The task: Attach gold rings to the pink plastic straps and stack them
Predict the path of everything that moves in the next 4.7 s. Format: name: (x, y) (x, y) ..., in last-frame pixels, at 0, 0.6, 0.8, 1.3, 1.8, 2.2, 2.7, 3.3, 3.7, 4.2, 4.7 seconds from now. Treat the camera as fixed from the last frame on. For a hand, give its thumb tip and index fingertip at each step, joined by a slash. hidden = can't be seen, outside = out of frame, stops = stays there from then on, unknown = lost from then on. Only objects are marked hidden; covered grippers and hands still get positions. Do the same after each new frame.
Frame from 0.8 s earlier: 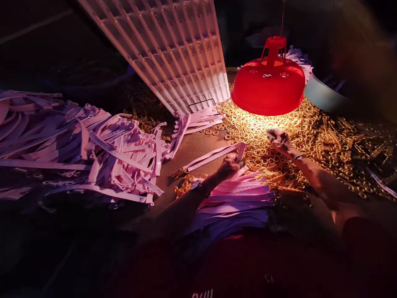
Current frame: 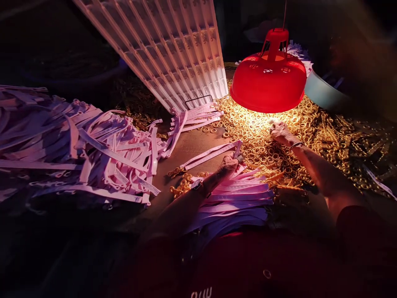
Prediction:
pink plastic strap: (238, 152) (248, 147) (247, 149) (254, 159) (248, 158) (250, 151) (247, 153) (249, 151) (251, 156) (250, 157) (260, 204)
gold ring: (272, 127) (253, 154) (252, 156) (261, 157) (257, 156) (256, 157) (259, 148) (256, 150) (256, 153) (258, 153) (269, 201)
left hand: (245, 157)/(242, 158) (254, 155)/(253, 159) (251, 157)/(253, 159) (254, 161)/(256, 152) (251, 159)/(253, 158) (254, 159)/(253, 163) (256, 150)/(253, 152) (253, 154)/(253, 153) (256, 157)/(252, 158) (263, 152)/(253, 157) (272, 208)/(266, 212)
right hand: (270, 132)/(268, 126) (257, 154)/(257, 150) (253, 155)/(258, 156) (262, 159)/(262, 158) (256, 151)/(260, 157) (254, 157)/(259, 158) (261, 138)/(263, 141) (257, 143)/(260, 147) (253, 143)/(259, 151) (255, 164)/(255, 154) (264, 215)/(262, 198)

